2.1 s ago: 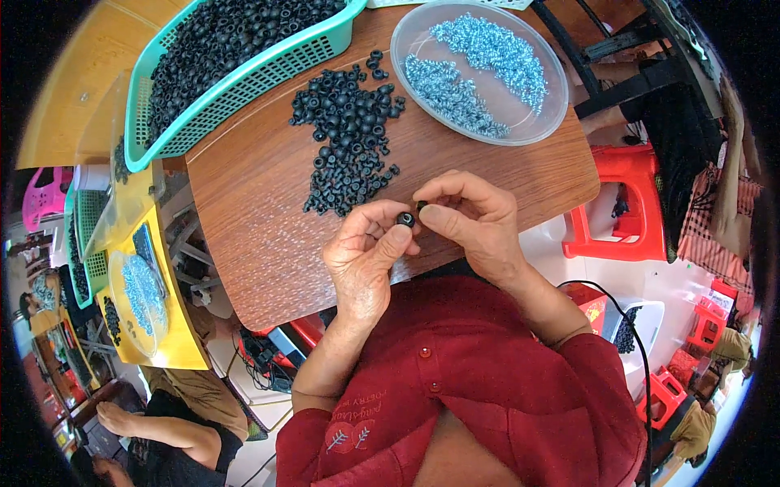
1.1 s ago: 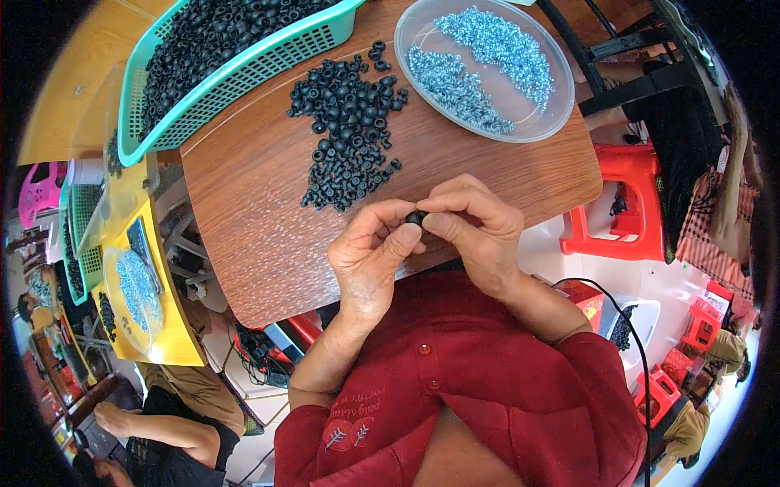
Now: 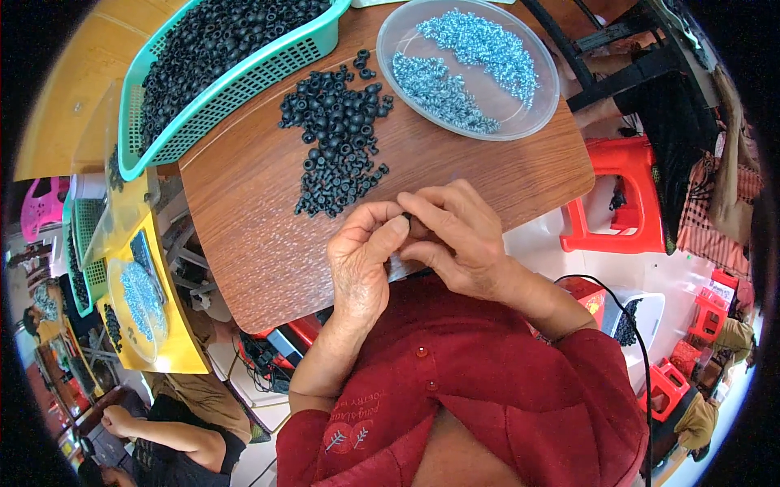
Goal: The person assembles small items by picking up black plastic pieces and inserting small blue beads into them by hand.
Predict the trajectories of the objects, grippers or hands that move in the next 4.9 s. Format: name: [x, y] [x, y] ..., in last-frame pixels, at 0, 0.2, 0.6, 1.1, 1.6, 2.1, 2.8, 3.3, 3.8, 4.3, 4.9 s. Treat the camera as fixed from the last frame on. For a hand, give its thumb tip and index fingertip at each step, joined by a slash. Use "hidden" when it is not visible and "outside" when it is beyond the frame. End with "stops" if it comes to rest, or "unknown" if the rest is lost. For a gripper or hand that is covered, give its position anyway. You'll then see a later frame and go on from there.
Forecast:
round black plastic cap: [406, 217] [409, 219] [417, 224] [423, 214] hidden hidden hidden hidden hidden hidden hidden
round black plastic cap: hidden hidden hidden hidden hidden hidden [357, 209] [384, 219] [408, 211] [443, 221] [442, 225]
left hand: [398, 220]/[402, 211] [400, 217]/[406, 208] [404, 226]/[418, 225] [408, 215]/[424, 219] [286, 220]/[268, 203] [310, 167]/[301, 159] [353, 220]/[346, 194] [385, 232]/[368, 203] [410, 224]/[407, 198] [443, 229]/[439, 213] [440, 233]/[438, 217]
right hand: [412, 242]/[412, 199] [406, 238]/[408, 200] [414, 235]/[416, 202] [421, 226]/[422, 197] outside [462, 38]/[456, 21] [410, 179]/[401, 162] [399, 229]/[397, 210] [429, 234]/[424, 217] [541, 98]/[531, 85] [523, 108]/[518, 104]

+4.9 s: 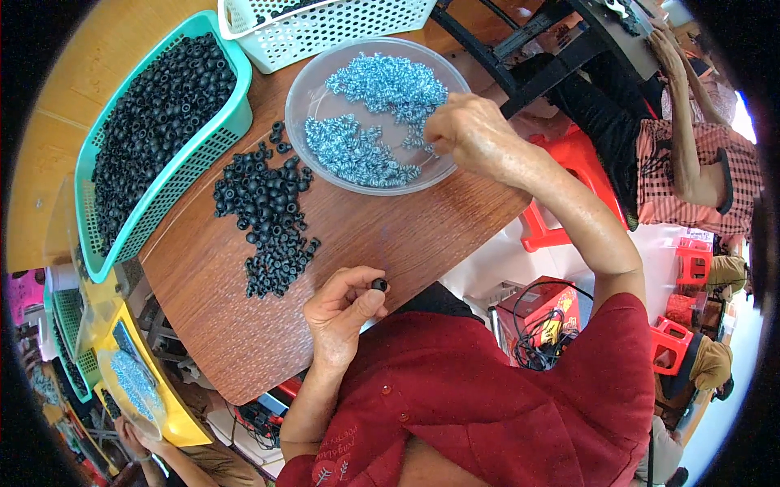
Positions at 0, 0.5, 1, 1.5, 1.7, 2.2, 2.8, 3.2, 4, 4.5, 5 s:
round black plastic cap: [380, 285] [381, 286] [360, 273] [343, 284] [344, 289] [325, 300] [325, 298] [329, 294] [336, 293] [348, 291] [349, 286]
small black plastic ring: hidden hidden hidden hidden hidden hidden [332, 243] [330, 290] hidden hidden hidden
left hand: [380, 294]/[375, 277] [382, 295]/[376, 276] [357, 284]/[356, 264] [344, 292]/[340, 274] [339, 297]/[337, 281] [322, 307]/[321, 292] [320, 304]/[321, 290] [326, 301]/[325, 283] [337, 300]/[332, 278] [343, 297]/[342, 284] [328, 285]/[339, 274]
right hand: [444, 143]/[437, 141] [441, 139]/[432, 136] [371, 256]/[364, 248] [359, 282]/[348, 273] [354, 299]/[340, 284] [340, 257]/[323, 243] [346, 243]/[333, 239] [342, 297]/[330, 288] [354, 290]/[342, 286] [363, 296]/[347, 279] [357, 295]/[352, 275]

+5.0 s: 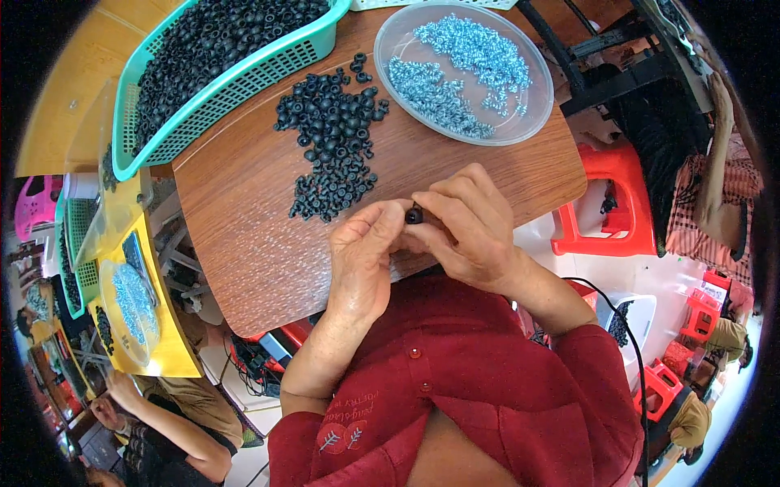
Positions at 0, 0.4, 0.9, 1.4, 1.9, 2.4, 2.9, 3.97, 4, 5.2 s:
round black plastic cap: hidden hidden hidden hidden hidden [313, 170] [383, 207] [383, 199] [386, 200] [426, 210]
left hand: [392, 210]/[403, 204] [409, 223]/[422, 226] [404, 218]/[425, 216] [262, 208]/[251, 193] [308, 166]/[307, 150] [310, 175]/[305, 167] [375, 208]/[378, 184] [379, 204]/[380, 188] [382, 202]/[384, 189] [416, 208]/[426, 202]
right hand: [419, 228]/[424, 202] [422, 239]/[429, 217] [424, 231]/[428, 203] outside [464, 11]/outside [442, 133]/[438, 115] [404, 210]/[400, 198] [428, 217]/[433, 204] [429, 217]/[433, 205] [503, 101]/[495, 91]

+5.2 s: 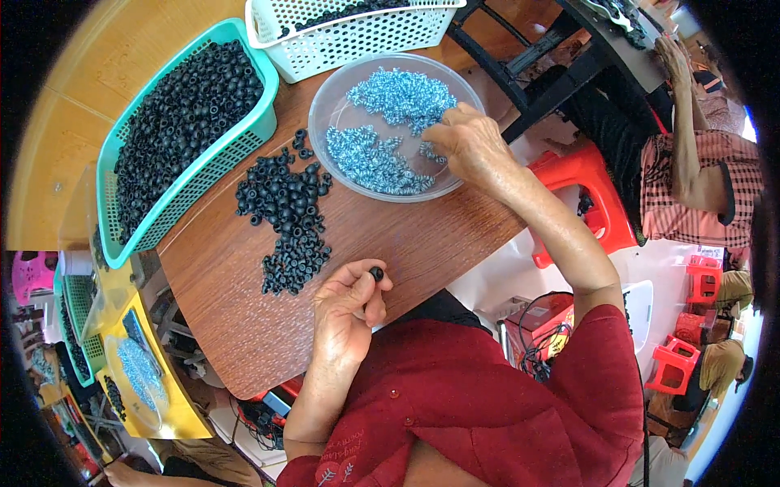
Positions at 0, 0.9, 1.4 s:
right hand: [440, 147]/[430, 139] [424, 142]/[423, 140] [409, 170]/[415, 164]

